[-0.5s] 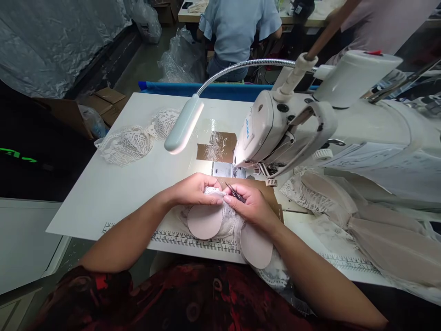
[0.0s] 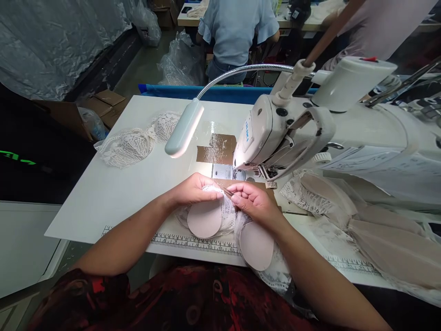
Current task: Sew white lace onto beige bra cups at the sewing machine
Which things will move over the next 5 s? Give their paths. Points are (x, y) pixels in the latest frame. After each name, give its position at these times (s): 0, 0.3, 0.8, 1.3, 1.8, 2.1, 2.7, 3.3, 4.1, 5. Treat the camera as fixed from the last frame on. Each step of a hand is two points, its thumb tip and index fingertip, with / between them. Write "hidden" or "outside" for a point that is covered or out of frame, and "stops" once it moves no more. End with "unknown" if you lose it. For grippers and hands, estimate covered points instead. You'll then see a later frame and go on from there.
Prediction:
two-cup beige bra with white lace: (231, 228) (231, 230) (232, 233) (233, 230) (232, 233) (232, 235) (231, 236) (230, 235) (141, 141) (143, 140)
black thread snips: (229, 193) (226, 196) (231, 198) (230, 195) (228, 196) (224, 199) (228, 197) (279, 230) (192, 180) outside
beige bra cup with white lace: (396, 252) (396, 252) (396, 252) (396, 252) (396, 252) (396, 252) (396, 252) (396, 252) (396, 252) (372, 230)
left hand: (224, 197)/(222, 198) (226, 202)/(216, 206) (224, 201)/(220, 203) (222, 200)/(222, 201) (225, 204)/(211, 207) (226, 207)/(206, 206) (227, 208)/(210, 207) (213, 224)/(207, 216) (142, 161)/(138, 145) (326, 261)/(311, 230)
right hand: (232, 197)/(226, 192) (226, 200)/(222, 197) (223, 202)/(221, 194) (230, 199)/(225, 195) (228, 201)/(225, 201) (223, 203)/(222, 203) (225, 198)/(225, 201) (266, 223)/(269, 228) (201, 181)/(185, 175) (391, 250)/(408, 232)

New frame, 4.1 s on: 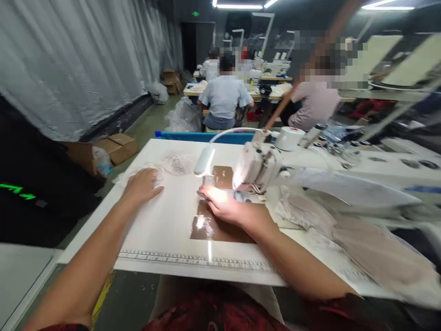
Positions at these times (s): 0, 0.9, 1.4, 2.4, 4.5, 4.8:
black thread snips: (205, 195) (369, 249) (373, 250) (281, 235) hidden (305, 240)
beige bra cup with white lace: (379, 257) (346, 235) (323, 235) (191, 251) (148, 214) (146, 219)
left hand: (160, 186)/(157, 173) (315, 259)/(302, 239) (316, 206)/(308, 210) (214, 247)/(216, 219) (175, 248)/(176, 223) (204, 291)/(213, 277)
right hand: (209, 200)/(195, 195) (365, 250)/(373, 235) (365, 249)/(353, 246) (295, 244)/(274, 232) unknown

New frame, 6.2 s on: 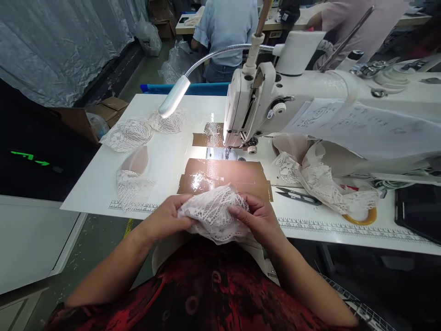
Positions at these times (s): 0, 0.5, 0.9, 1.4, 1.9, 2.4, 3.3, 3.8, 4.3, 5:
beige bra cup with white lace: (215, 213) (210, 196) (198, 208) (199, 209) (203, 209) (209, 203) (205, 160) (207, 162) (206, 154) (206, 151)
left hand: (196, 224)/(197, 214) (219, 225)/(221, 203) (195, 223)/(199, 190) (201, 211)/(203, 205) (204, 198)/(206, 205) (216, 196)/(211, 201) (227, 174)/(223, 181) (225, 166)/(229, 166) (222, 161)/(228, 159) (220, 160)/(224, 151)
right hand: (233, 208)/(231, 209) (227, 194)/(227, 198) (211, 210)/(211, 207) (205, 201)/(208, 208) (208, 199)/(209, 197) (215, 190)/(219, 196) (234, 173)/(225, 174) (237, 173)/(227, 171) (236, 170)/(226, 168) (234, 169)/(224, 164)

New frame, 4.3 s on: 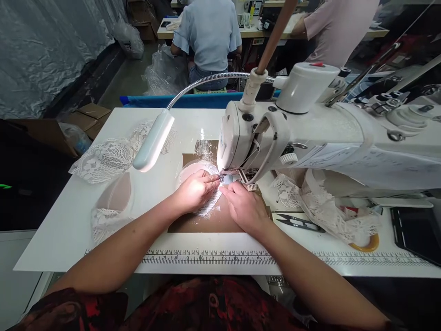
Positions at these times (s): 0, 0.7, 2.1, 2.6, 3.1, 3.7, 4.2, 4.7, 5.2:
beige bra cup with white lace: (112, 207) (112, 207) (230, 237) (219, 235) (217, 248) (213, 243) (208, 242) (220, 249) (211, 247)
beige bra cup with white lace: (198, 184) (200, 179) (166, 201) (129, 202) stops
left hand: (218, 188)/(223, 184) (215, 186)/(218, 174) (180, 222)/(181, 207) (185, 311)/(194, 243) outside/(213, 265) (182, 288)/(190, 268) (198, 291)/(207, 267) (166, 280)/(173, 261) (207, 287)/(207, 269)
right hand: (233, 197)/(222, 193) (231, 196)/(219, 189) (239, 291)/(233, 263) (228, 294)/(226, 295) (205, 278)/(206, 268) (223, 253)/(224, 244) (212, 267)/(219, 271) (224, 274)/(234, 270) (211, 266)/(216, 275)

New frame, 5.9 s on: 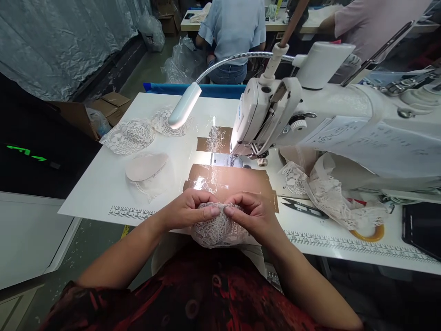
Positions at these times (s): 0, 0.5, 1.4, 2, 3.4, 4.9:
beige bra cup with white lace: (215, 224) (164, 154) (213, 169) (214, 161) (222, 199) (216, 183)
left hand: (220, 211)/(219, 216) (171, 143)/(167, 153) (233, 175)/(233, 174) (231, 168)/(231, 167) (228, 187)/(235, 180) (221, 179)/(220, 184)
right hand: (224, 208)/(224, 210) (253, 189)/(248, 184) (240, 181)/(230, 178) (242, 177)/(232, 173) (243, 184)/(232, 177) (248, 180)/(238, 179)

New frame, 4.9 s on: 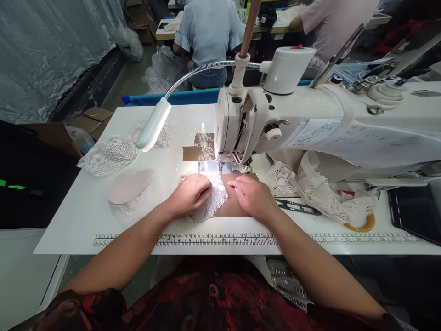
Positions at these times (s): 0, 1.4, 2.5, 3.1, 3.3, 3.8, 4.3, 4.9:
beige bra cup with white lace: (205, 195) (204, 193) (203, 183) (198, 176) (197, 171) (197, 170) (203, 189) (204, 188)
left hand: (210, 190)/(210, 195) (212, 202)/(224, 194) (208, 183)/(220, 176) (208, 182)/(221, 179) (207, 177)/(220, 173) (207, 174)/(219, 169) (211, 182)/(210, 182) (216, 186)/(221, 179)
right hand: (238, 187)/(228, 187) (242, 201)/(226, 198) (232, 191)/(225, 191) (234, 188)/(222, 182) (235, 186)/(220, 176) (234, 183)/(221, 178) (234, 182)/(223, 180) (229, 185)/(221, 181)

